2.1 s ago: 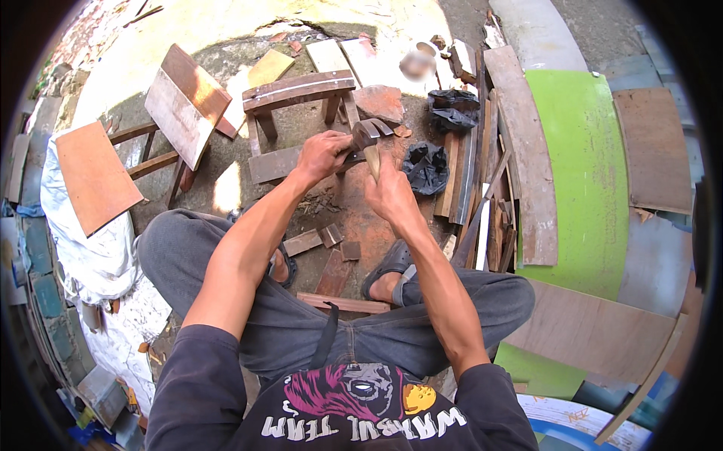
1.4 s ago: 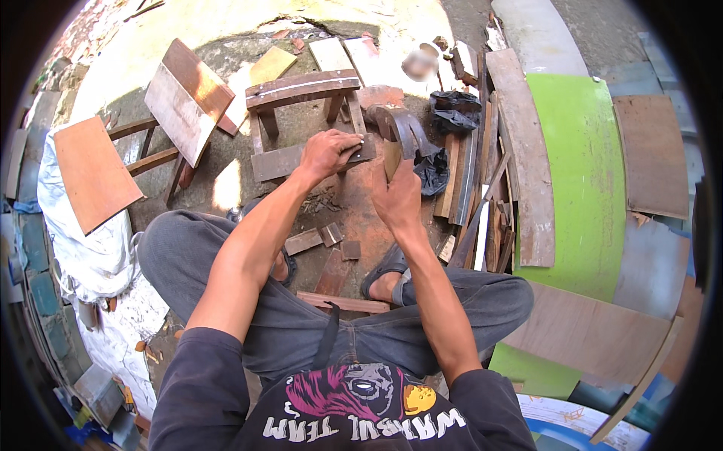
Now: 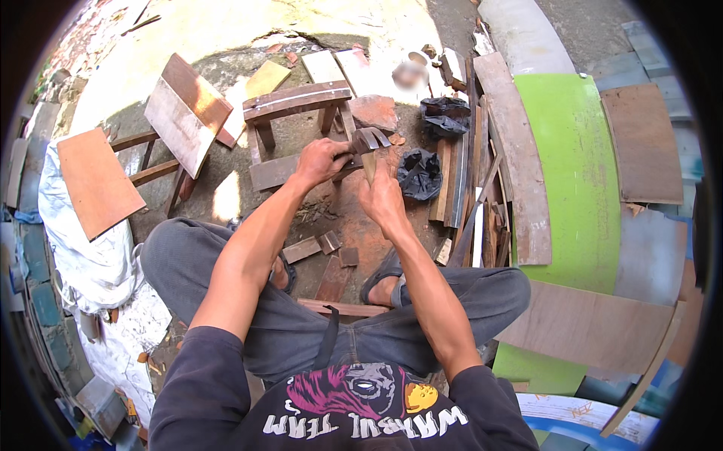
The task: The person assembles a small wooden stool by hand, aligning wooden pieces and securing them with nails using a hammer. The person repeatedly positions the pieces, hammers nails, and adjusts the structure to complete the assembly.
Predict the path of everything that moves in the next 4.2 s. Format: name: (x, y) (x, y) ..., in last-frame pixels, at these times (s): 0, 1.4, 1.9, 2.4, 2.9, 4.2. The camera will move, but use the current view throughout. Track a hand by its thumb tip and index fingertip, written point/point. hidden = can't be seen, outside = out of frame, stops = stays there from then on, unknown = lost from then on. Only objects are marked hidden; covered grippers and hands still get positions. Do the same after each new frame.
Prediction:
claw hammer with wooden handle: (368, 153) (385, 138) (379, 142) (378, 143) (377, 149) (409, 135)
left hand: (350, 163)/(350, 145) (328, 179)/(321, 151) stops
right hand: (365, 179)/(378, 161) (376, 160)/(390, 143) (375, 166)/(386, 154) (376, 170)/(386, 157) (375, 176)/(385, 166) (383, 149)/(389, 138)

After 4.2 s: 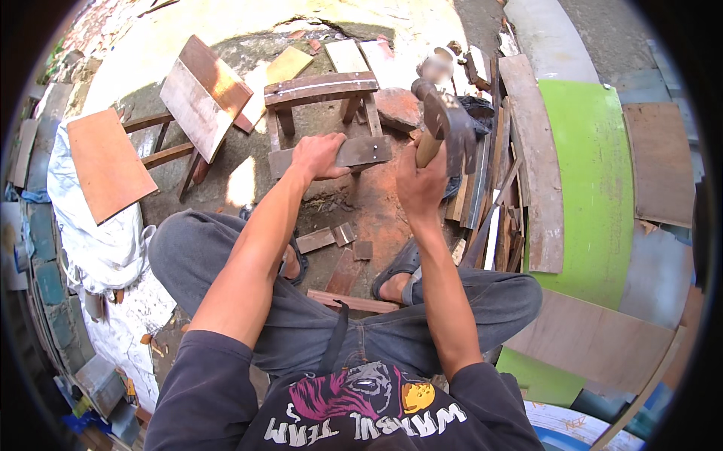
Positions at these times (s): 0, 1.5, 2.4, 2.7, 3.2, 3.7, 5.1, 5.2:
claw hammer with wooden handle: (436, 133) (437, 141) (424, 137) (404, 143) (410, 180) (393, 233) (381, 242) (381, 243)
left hand: (347, 170)/(339, 143) (345, 169)/(339, 143) (347, 169)/(337, 145) (347, 169)/(339, 143) (347, 171)/(337, 141) (367, 167)/(352, 135) (359, 148)/(333, 154) (359, 149)/(332, 154)
right hand: (409, 145)/(415, 135) (411, 146)/(415, 145) (400, 158)/(408, 151) (405, 171)/(410, 161) (412, 206)/(416, 196) (392, 253)/(395, 249) (376, 253)/(377, 260) (377, 254)/(377, 260)

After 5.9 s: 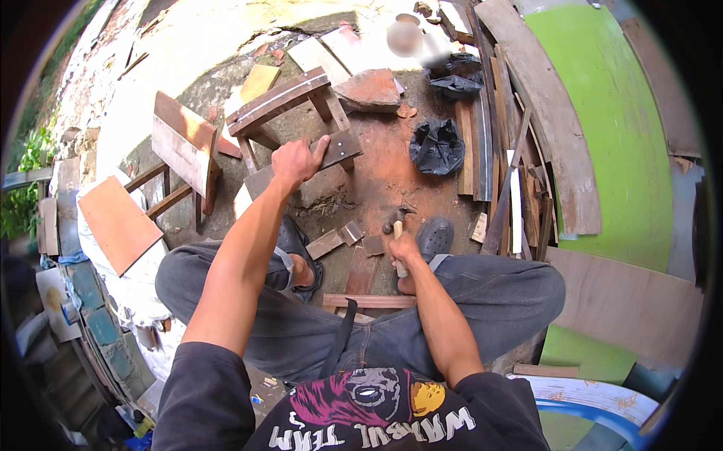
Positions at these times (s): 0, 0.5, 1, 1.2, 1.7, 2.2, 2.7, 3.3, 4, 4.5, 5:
claw hammer with wooden handle: (398, 230) (398, 229) (394, 225) (393, 224) (383, 222) (399, 216) (419, 211) stops
left hand: (328, 139)/(305, 155) (328, 142)/(307, 160) (329, 132)/(313, 136) (358, 125)/(339, 124) (350, 123)/(334, 132) (344, 163)/(321, 127) (341, 163)/(323, 135) (344, 170)/(327, 142) (352, 164)/(331, 133) (251, 146)/(246, 153) (277, 194)/(261, 165)
right hand: (388, 238)/(391, 248) (397, 244)/(397, 248) (390, 242)/(390, 246) (384, 241)/(386, 242) (373, 237)/(383, 234) (398, 229)/(402, 223) (431, 180)/(434, 180) (429, 152)/(434, 147) (456, 145)/(453, 140) (465, 171)/(457, 163) (376, 149)/(395, 132)

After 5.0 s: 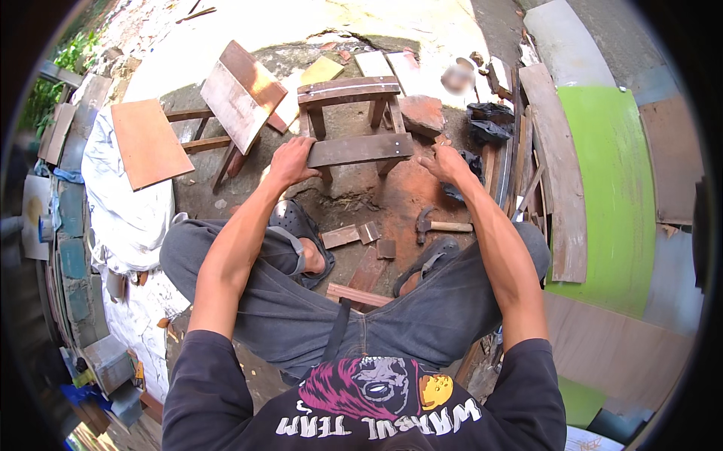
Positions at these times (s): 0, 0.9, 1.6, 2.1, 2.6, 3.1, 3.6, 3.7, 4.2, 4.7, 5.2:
small metal nail: hidden hidden hidden hidden (367, 141) (357, 147) (341, 152) (340, 154) (341, 154) (338, 152) (334, 152)
left hand: (317, 172)/(312, 140) (315, 173)/(310, 150) (325, 176)/(321, 156) (329, 180)/(324, 149) (321, 148)/(316, 158) (328, 158)/(319, 165) (329, 159)/(323, 166) (329, 159)/(324, 165) (330, 158)/(320, 164) (335, 154)/(331, 145) (335, 156)/(332, 151)
right hand: (418, 159)/(435, 151) (388, 166)/(408, 132) (406, 159)/(417, 126) (424, 121)/(421, 116) (364, 141)/(365, 139) (355, 146)/(358, 145) (340, 152)/(339, 146) (341, 154)/(339, 147) (341, 154)/(339, 141) (341, 153)/(343, 146) (353, 149)/(352, 143)

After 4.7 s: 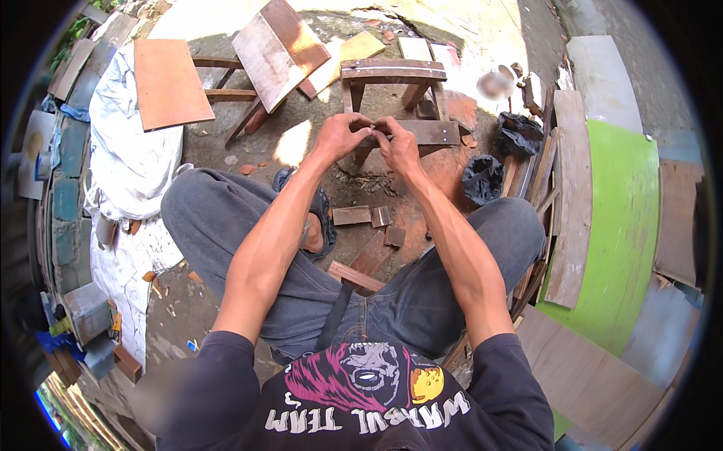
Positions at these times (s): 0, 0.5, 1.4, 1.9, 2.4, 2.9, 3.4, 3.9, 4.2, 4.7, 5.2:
claw hammer with wooden handle: hidden hidden (448, 225) (445, 227) (443, 224) (435, 222) (425, 172) (409, 125) (379, 145) (395, 133) (394, 135)
left hand: (368, 130)/(365, 121) (368, 133)/(365, 127) (360, 133)/(357, 128) (358, 134)/(356, 129) (360, 133)/(356, 128) (363, 136)/(361, 128) (367, 137)/(365, 130) (368, 138)/(367, 131) stops
right hand: (374, 131)/(377, 124) (389, 130)/(389, 124) (440, 231)/(446, 219) (441, 232)/(444, 221) (439, 225)/(443, 218) (423, 229)/(434, 228) (420, 174)/(422, 170) (408, 137)/(425, 117) (382, 156)/(399, 131) stops

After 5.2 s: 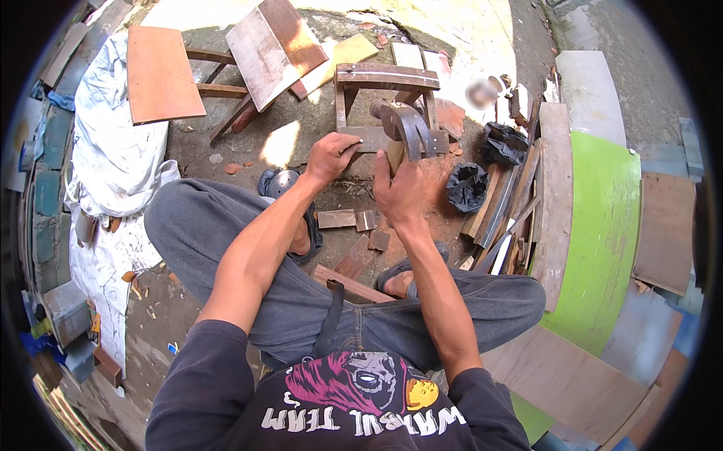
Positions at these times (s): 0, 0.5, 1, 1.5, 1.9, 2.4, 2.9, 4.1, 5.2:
claw hammer with wooden handle: (396, 144) (404, 142) (389, 139) (390, 142) (381, 156) (419, 130) (420, 130) (418, 143) (411, 150)
left hand: (358, 147)/(358, 140) (356, 143)/(356, 136) (344, 132)/(341, 139) (344, 132)/(341, 139) (347, 132)/(345, 140) (342, 131)/(339, 140) stops
right hand: (379, 161)/(399, 135) (392, 154)/(411, 129) (379, 155)/(397, 125) (384, 159)/(401, 141) (376, 167)/(388, 157) (390, 134)/(400, 126) (391, 139)/(402, 130) (387, 150)/(397, 144) (379, 155)/(390, 151)

